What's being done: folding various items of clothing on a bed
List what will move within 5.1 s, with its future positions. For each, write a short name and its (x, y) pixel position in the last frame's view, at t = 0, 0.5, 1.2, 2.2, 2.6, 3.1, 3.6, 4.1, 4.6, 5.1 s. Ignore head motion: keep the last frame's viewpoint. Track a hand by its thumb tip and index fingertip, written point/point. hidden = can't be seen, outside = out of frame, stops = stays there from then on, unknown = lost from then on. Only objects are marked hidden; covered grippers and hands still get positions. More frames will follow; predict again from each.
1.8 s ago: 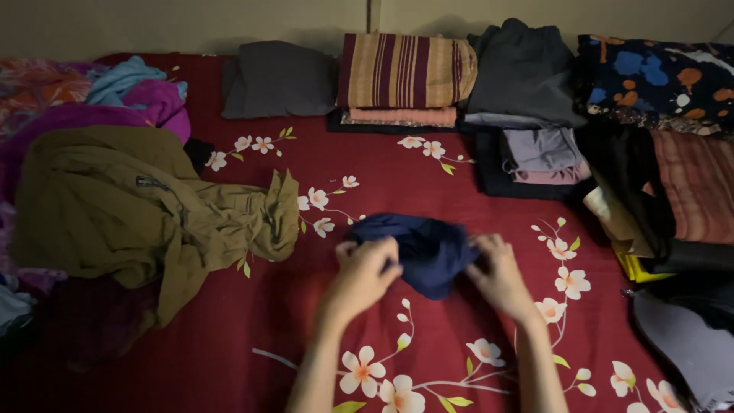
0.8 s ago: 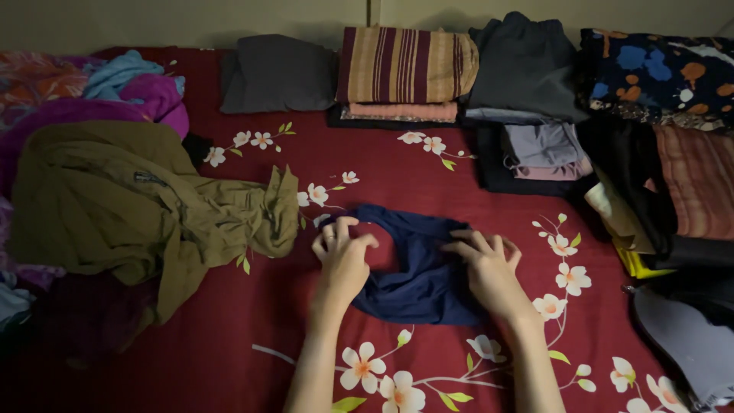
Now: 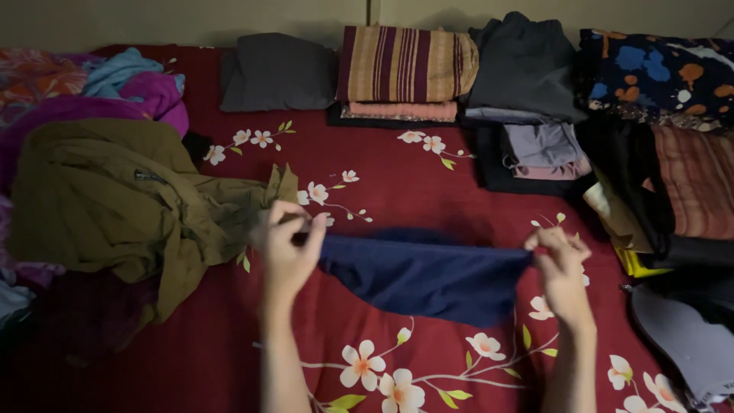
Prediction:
navy blue underwear: (422, 275) (418, 282) (409, 284) (415, 255) (411, 255) (421, 259) (434, 232) (439, 218) (430, 220) (446, 226)
left hand: (323, 219)/(309, 229) (348, 250)/(332, 269) (373, 274)/(363, 296) (418, 247)/(403, 241) (364, 248)/(334, 176) (357, 256)/(363, 250) (337, 229)/(318, 196) (354, 242)/(350, 218) (350, 222)/(327, 198) (338, 237)/(326, 224)
right hand: (534, 263)/(529, 253) (520, 241)/(518, 239) (453, 288)/(438, 258) (445, 272)/(449, 243) (470, 257)/(474, 246) (515, 259)/(491, 238) (526, 251)/(541, 212) (523, 248)/(543, 210) (532, 249)/(538, 210) (535, 238)/(581, 223)

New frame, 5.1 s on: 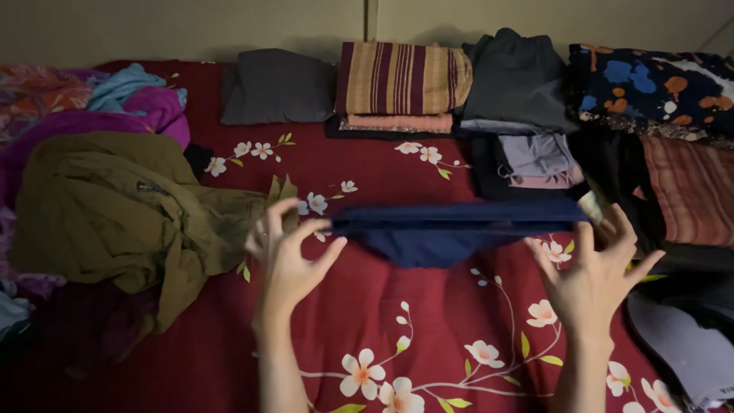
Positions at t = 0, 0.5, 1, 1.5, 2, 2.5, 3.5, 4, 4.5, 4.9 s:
navy blue underwear: (442, 232) (431, 310) (415, 302) (429, 305) (429, 322) (414, 283) (431, 267) stops
left hand: (336, 244)/(325, 232) (304, 230)/(294, 213) (315, 233)/(327, 242) (294, 246)/(297, 242) (279, 258)/(281, 250) (312, 227)/(319, 214) (401, 270)/(392, 233) (426, 313)/(408, 281) (424, 324)/(413, 289) (401, 351)/(407, 313)
right hand: (529, 243)/(574, 227) (558, 252)/(569, 233) (522, 257)/(518, 259) (561, 253)/(547, 243) (588, 279)/(599, 270) (511, 251)/(506, 231) (533, 266)/(533, 255) (461, 306)/(468, 298) (461, 340)/(445, 304) (461, 358)/(439, 316)

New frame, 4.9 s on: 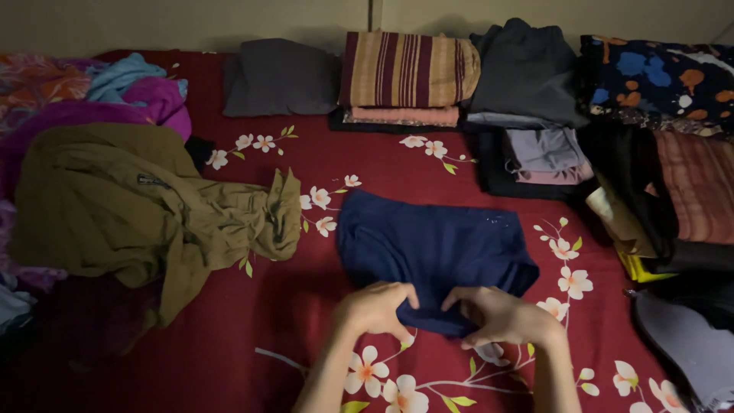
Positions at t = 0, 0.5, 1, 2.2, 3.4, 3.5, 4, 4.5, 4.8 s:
navy blue underwear: (436, 257) (430, 286) (430, 296) (418, 269) (420, 268) (421, 261) (430, 300) (420, 295) (417, 280)
left hand: (404, 342)/(411, 304) (389, 353)/(391, 339) (360, 220)/(350, 219) (411, 306)/(404, 290) (402, 281)/(405, 261) (392, 264)/(388, 239) (379, 283)/(377, 264) (339, 249)/(328, 246) (338, 240)/(329, 224)
right hand: (463, 350)/(442, 307) (486, 352)/(470, 330) (513, 247)/(524, 242) (434, 326)/(428, 294) (444, 297)/(441, 262) (459, 278)/(465, 255) (483, 272)/(493, 253) (503, 250)/(502, 256) (508, 252)/(507, 255)

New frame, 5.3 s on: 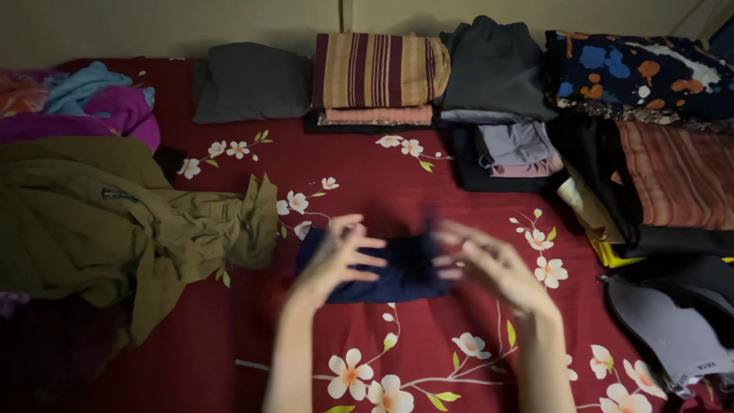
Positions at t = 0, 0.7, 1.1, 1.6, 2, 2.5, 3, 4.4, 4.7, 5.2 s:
navy blue underwear: (392, 268) (368, 263) (368, 272) (378, 267) (406, 264) (480, 199) (520, 137) (510, 137) stops
left hand: (363, 230)/(358, 223) (426, 255)/(407, 239) (358, 260)/(338, 250) (363, 241)/(344, 243) (374, 235)/(361, 235) (325, 226)/(323, 234) (327, 228)/(325, 234) (370, 232)/(355, 207) (369, 234)/(355, 208) (167, 250)/(152, 241)
right hand: (463, 242)/(445, 227) (415, 272)/(426, 240) (434, 257)/(423, 251) (403, 269)/(398, 267) (415, 253)/(410, 246) (498, 212)/(494, 207) (517, 150)/(526, 141) (393, 254)/(396, 221) stops

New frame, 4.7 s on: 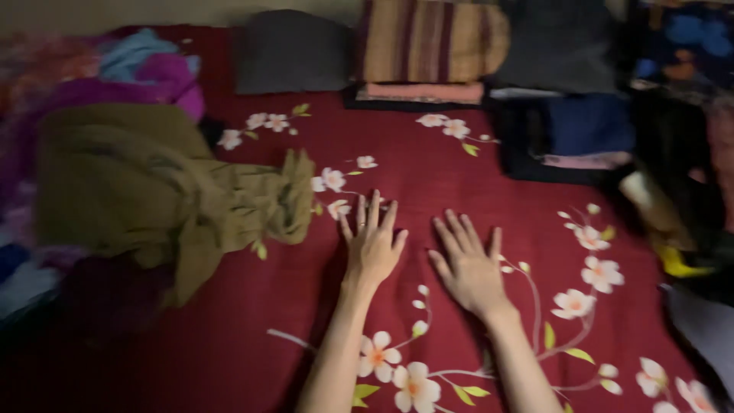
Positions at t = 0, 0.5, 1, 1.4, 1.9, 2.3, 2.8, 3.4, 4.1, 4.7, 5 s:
maroon underwear: (112, 298) (112, 298) (130, 285) (419, 250) (480, 251) (500, 223) (453, 251) (430, 250) (414, 248) (415, 258) (416, 269)
olive green shirt: (158, 195) (158, 195) (111, 208) (155, 232) (160, 221) (152, 217) (140, 245) stops
left hand: (405, 229)/(392, 200) (195, 238)/(182, 228) (206, 231)/(209, 218) (468, 276)/(474, 260) (424, 292)/(418, 242) (290, 244)/(260, 200) (423, 259)/(420, 224) (377, 222)/(371, 218) (388, 233)/(384, 227) (365, 217)/(352, 208) (359, 238)/(365, 214)
right hand: (431, 254)/(439, 219) (434, 254)/(438, 218) (432, 255)/(438, 218) (440, 270)/(442, 258) (523, 244)/(511, 244) (541, 238)/(507, 218) (491, 253)/(490, 233) (506, 241)/(522, 226) (488, 258)/(488, 232) (527, 258)/(519, 226) (493, 272)/(508, 253)

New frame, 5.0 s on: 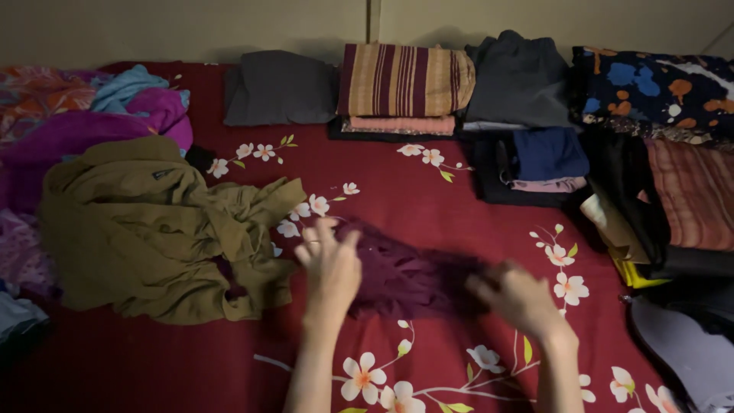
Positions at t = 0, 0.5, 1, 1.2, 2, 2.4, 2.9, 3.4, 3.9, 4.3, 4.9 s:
navy blue underwear: (549, 153) (549, 153) (555, 150) (566, 147) hidden hidden hidden hidden hidden hidden hidden
maroon underwear: (407, 278) (424, 284) (424, 284) (424, 284) (424, 284) (433, 285) (431, 304) (462, 227) (415, 247) (422, 244) (411, 289)
left hand: (352, 250)/(357, 228) (424, 268)/(428, 263) (400, 249)/(404, 247) (399, 251)/(403, 248) (403, 253)/(407, 252) (419, 297)/(419, 284) (322, 266)/(310, 254) (336, 239)/(331, 227) (386, 291)/(377, 266) (412, 249)/(383, 220) (373, 269)/(335, 192)
right hand: (478, 279)/(490, 262) (536, 230)/(528, 223) (547, 158)/(559, 167) (570, 155)/(576, 149) unknown

